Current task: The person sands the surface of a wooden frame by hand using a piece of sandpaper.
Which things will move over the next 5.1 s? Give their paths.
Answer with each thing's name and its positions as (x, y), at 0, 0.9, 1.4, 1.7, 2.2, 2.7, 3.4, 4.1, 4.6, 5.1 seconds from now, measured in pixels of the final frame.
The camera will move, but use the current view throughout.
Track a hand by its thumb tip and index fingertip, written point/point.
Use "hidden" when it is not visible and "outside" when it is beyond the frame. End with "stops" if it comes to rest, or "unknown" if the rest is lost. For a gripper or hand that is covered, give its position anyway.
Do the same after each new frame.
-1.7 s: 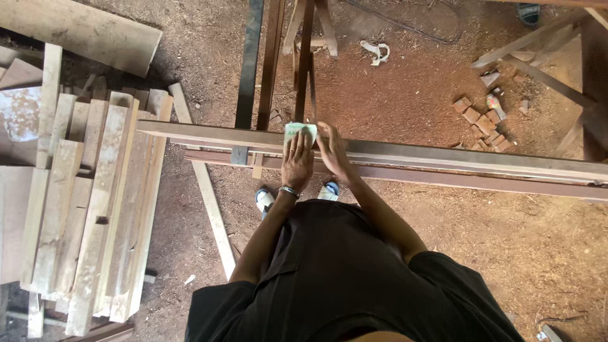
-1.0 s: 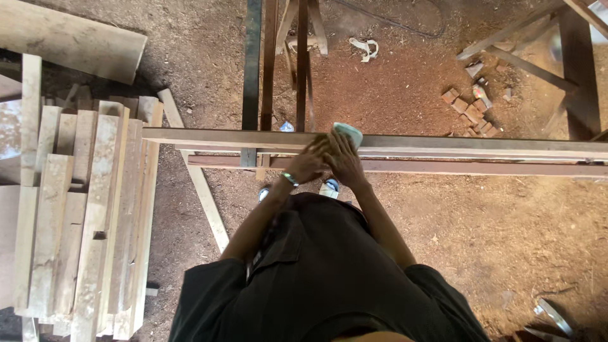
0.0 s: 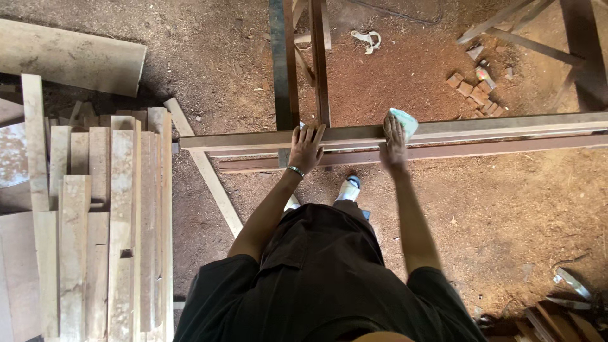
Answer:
pale green sandpaper: (402, 124) (394, 117) (402, 112) (410, 113) (395, 112) (401, 108) (402, 108) (406, 103) (444, 109) (430, 111)
left hand: (322, 148)/(322, 123) (319, 143)/(311, 121) (350, 142)/(338, 117) (349, 139)/(337, 118) (345, 132)/(343, 114) (346, 132)/(344, 114) (346, 133)/(344, 114) (345, 131)/(343, 113) (353, 137)/(346, 109) (362, 133)/(358, 107)
right hand: (385, 138)/(388, 115) (381, 132)/(376, 120) (378, 125)/(387, 107) (392, 130)/(393, 111) (372, 129)/(377, 111) (379, 117)/(387, 101) (377, 118)/(388, 103) (384, 113)/(395, 105) (423, 123)/(427, 105) (413, 130)/(414, 113)

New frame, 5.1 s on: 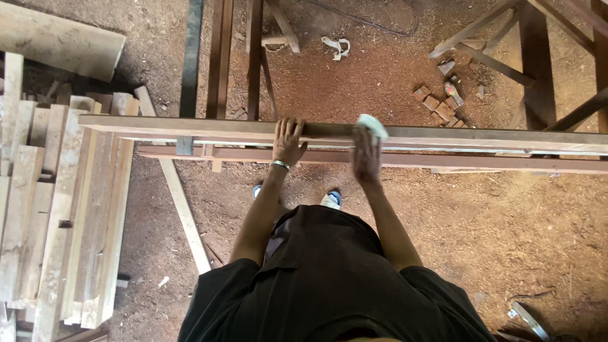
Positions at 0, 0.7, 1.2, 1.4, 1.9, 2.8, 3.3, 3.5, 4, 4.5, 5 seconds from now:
pale green sandpaper: (371, 128) (385, 125) (430, 123) (406, 125) (446, 120) (442, 122) (486, 129) (458, 125) (530, 118) (500, 119) (544, 120)
left hand: (306, 143)/(302, 118) (308, 149)/(305, 125) (310, 146)/(311, 125) (307, 147)/(310, 128) (344, 142)/(342, 120) (366, 147)/(368, 123) (367, 152)/(368, 126) (369, 153)/(370, 126) (449, 149)/(434, 119) (450, 145)/(435, 121) (450, 145)/(441, 120)
right hand: (355, 146)/(354, 128) (361, 139)/(368, 123) (408, 127)/(413, 117) (382, 133)/(393, 121) (419, 128)/(421, 111) (417, 133)/(422, 120) (458, 133)/(463, 121) (436, 128)/(442, 125) (509, 129)/(518, 111) (484, 138)/(488, 122) (522, 129)/(528, 116)

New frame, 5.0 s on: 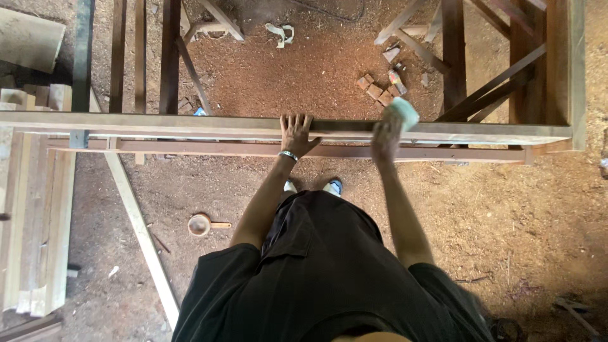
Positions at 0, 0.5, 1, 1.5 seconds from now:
pale green sandpaper: (401, 115) (409, 127) (359, 128) (343, 121)
left hand: (322, 139)/(310, 114) (316, 138)/(307, 119) (305, 140)/(302, 118) (305, 143)/(302, 118)
right hand: (382, 123)/(389, 110) (388, 135)/(394, 119) (340, 141)/(345, 124) (325, 135)/(330, 117)

